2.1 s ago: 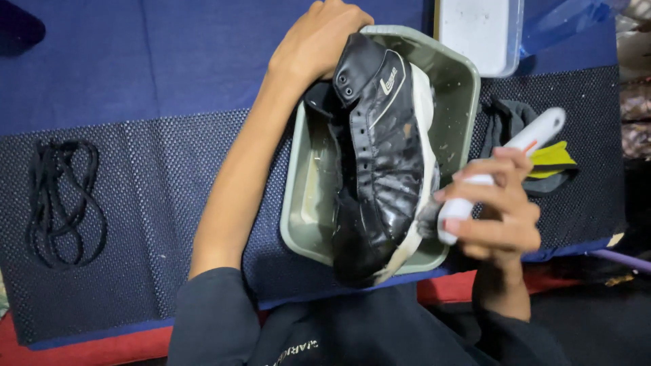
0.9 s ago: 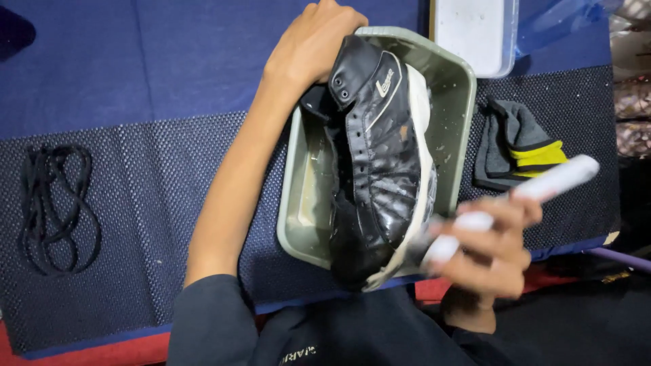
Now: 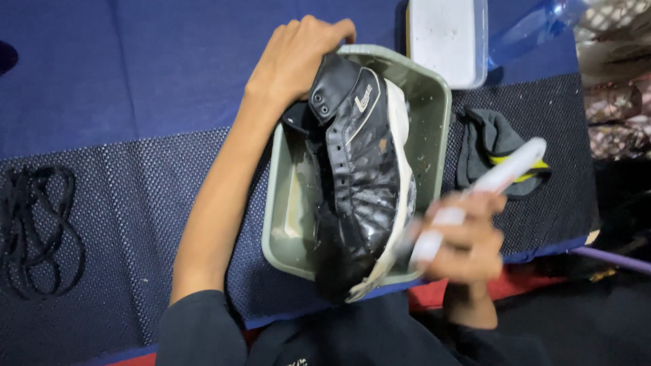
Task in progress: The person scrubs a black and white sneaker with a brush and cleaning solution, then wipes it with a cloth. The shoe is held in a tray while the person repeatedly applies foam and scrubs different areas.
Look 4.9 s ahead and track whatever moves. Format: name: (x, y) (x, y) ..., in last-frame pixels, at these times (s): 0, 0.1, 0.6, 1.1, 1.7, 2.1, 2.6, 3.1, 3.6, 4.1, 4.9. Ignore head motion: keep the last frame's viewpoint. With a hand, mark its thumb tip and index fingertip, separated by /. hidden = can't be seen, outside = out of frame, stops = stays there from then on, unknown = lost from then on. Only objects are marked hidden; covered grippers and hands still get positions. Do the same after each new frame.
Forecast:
black and white sneaker: (358, 173) (357, 174) (357, 178) (364, 176) (367, 147) (366, 149) (369, 152) (366, 148) (366, 145) (365, 143) (365, 150)
white scrub brush: (476, 198) (470, 170) (464, 176) (475, 200) (517, 141) (500, 146) (524, 88) (532, 105) (535, 124) (540, 93) (538, 43)
left hand: (342, 57)/(337, 45) (347, 54)/(346, 38) (348, 53)/(367, 52) (354, 51)/(375, 47) (373, 47)/(404, 43) (374, 53)/(402, 51) (375, 47)/(408, 40) (371, 42)/(403, 42) (362, 42)/(401, 48) (359, 41)/(399, 49) (371, 45)/(399, 47)
right hand: (432, 229)/(439, 239) (465, 192)/(462, 186) (420, 197)/(424, 222) (448, 231)/(448, 232) (440, 177)/(427, 162) (429, 165)/(432, 158) (439, 124)/(439, 130) (445, 142)/(464, 159) (452, 163)/(439, 162) (475, 114)/(468, 118) (478, 81)/(459, 76)

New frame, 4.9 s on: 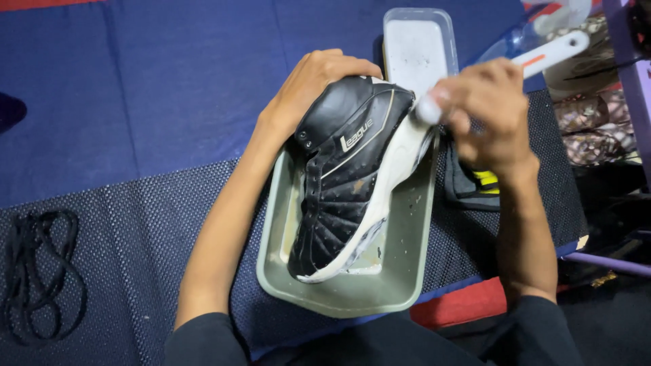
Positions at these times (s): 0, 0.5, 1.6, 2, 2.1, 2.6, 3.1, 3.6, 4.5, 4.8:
white scrub brush: (498, 75) (496, 102) (477, 103) (476, 104) (480, 98) (468, 97) (456, 96) (455, 91) stops
left hand: (354, 81)/(379, 82) (352, 81)/(378, 83) (344, 79)/(380, 82) (342, 77)/(380, 79) (344, 78)/(379, 80) stops
right hand: (451, 109)/(434, 105) (455, 126)/(444, 125) (441, 105)/(447, 80) (473, 115)/(451, 91) (470, 98)/(447, 87) (437, 94)/(437, 87) (420, 83)/(430, 81) (419, 76)/(431, 80) (418, 76)/(427, 75) (426, 84)/(432, 78)

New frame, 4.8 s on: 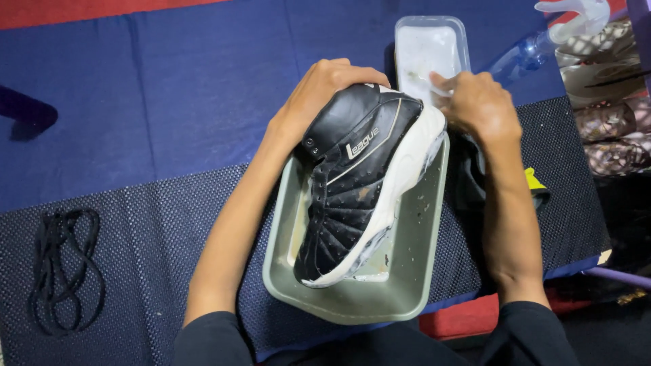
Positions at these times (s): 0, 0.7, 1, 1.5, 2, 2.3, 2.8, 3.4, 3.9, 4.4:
white scrub brush: (462, 98) (467, 77) (576, 28) (586, 35) (628, 57) (592, 41) (571, 35) (473, 97) (504, 91) (511, 90)
right hand: (435, 91)/(442, 85) (480, 87)/(474, 55) (560, 54)/outside (555, 54)/(601, 3) (593, 72)/(626, 51) (564, 64)/(610, 16) (537, 64)/(572, 31) (459, 123)/(455, 81) (451, 109)/(446, 87) (455, 113)/(448, 110)

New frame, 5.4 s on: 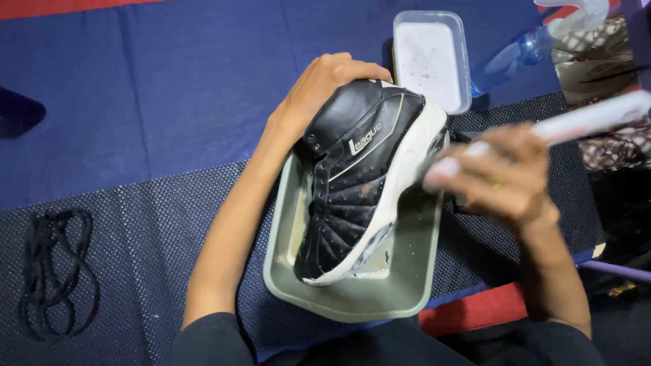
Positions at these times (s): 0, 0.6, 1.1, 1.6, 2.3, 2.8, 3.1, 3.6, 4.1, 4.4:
white scrub brush: (537, 137) (552, 76) (516, 66) (510, 83) (514, 97) (507, 166) (502, 168) (495, 119) (488, 113) (480, 111)
right hand: (452, 174)/(437, 166) (466, 111)/(462, 101) (444, 112)/(426, 103) (443, 133)/(409, 135) (434, 156)/(405, 164) (432, 193)/(404, 196) (440, 191)/(422, 193) (458, 112)/(465, 90) (454, 108)/(456, 84) (452, 111)/(453, 95)

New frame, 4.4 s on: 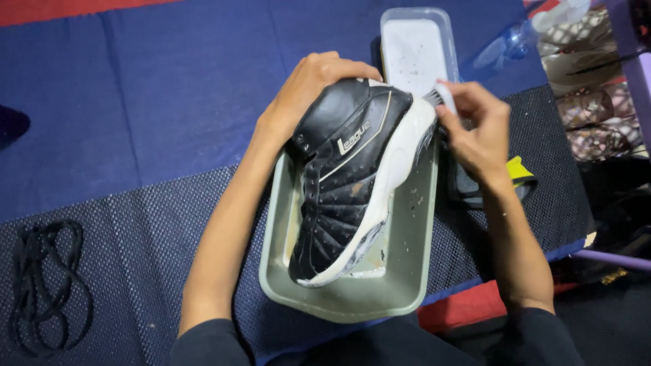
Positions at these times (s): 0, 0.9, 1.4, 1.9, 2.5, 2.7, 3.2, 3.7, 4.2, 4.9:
white scrub brush: (468, 108) (484, 74) (504, 97) (475, 146) (439, 233) (450, 212) (445, 227) (451, 228) (450, 194) (490, 167)
left hand: (345, 88)/(378, 89) (348, 89)/(378, 90) (348, 89)/(377, 90) (345, 86)/(377, 89) (332, 82)/(373, 87) (339, 83)/(372, 87) (339, 86)/(374, 89) (346, 86)/(372, 89) (353, 86)/(375, 86) (354, 87)/(375, 85)
right hand: (441, 109)/(442, 92) (431, 94)/(427, 73) (429, 139)/(406, 140) (384, 219)/(378, 209) (356, 277)/(361, 275) (366, 258)/(350, 254) (359, 282)/(336, 279) (371, 267)/(347, 273) (401, 220)/(388, 224) (427, 183)/(413, 190)

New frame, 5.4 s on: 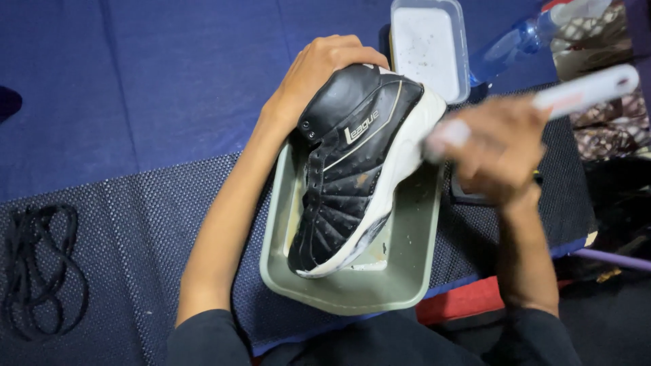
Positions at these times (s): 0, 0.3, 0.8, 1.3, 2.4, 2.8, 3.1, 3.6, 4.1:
black and white sneaker: (360, 168) (360, 167) (359, 167) (360, 167) (384, 168) (389, 196) (388, 202) stops
white scrub brush: (529, 109) (514, 87) (515, 95) (517, 102) (510, 193) (511, 192) (508, 224) (526, 259) (528, 248)
left hand: (360, 74)/(383, 73) (360, 72)/(385, 73) (355, 70)/(380, 74) (359, 73)/(378, 75) (351, 64)/(362, 55) (331, 99)/(335, 103) (316, 106)/(328, 105) (320, 105)/(334, 104) (318, 104)/(339, 100)
right hand: (456, 135)/(444, 131) (470, 110)/(458, 97) (467, 126)/(458, 122) (419, 146)/(402, 147) (471, 227)/(480, 216) (463, 227)/(487, 219) (483, 278)/(476, 263) (474, 310)/(460, 314) (464, 288)/(459, 323)

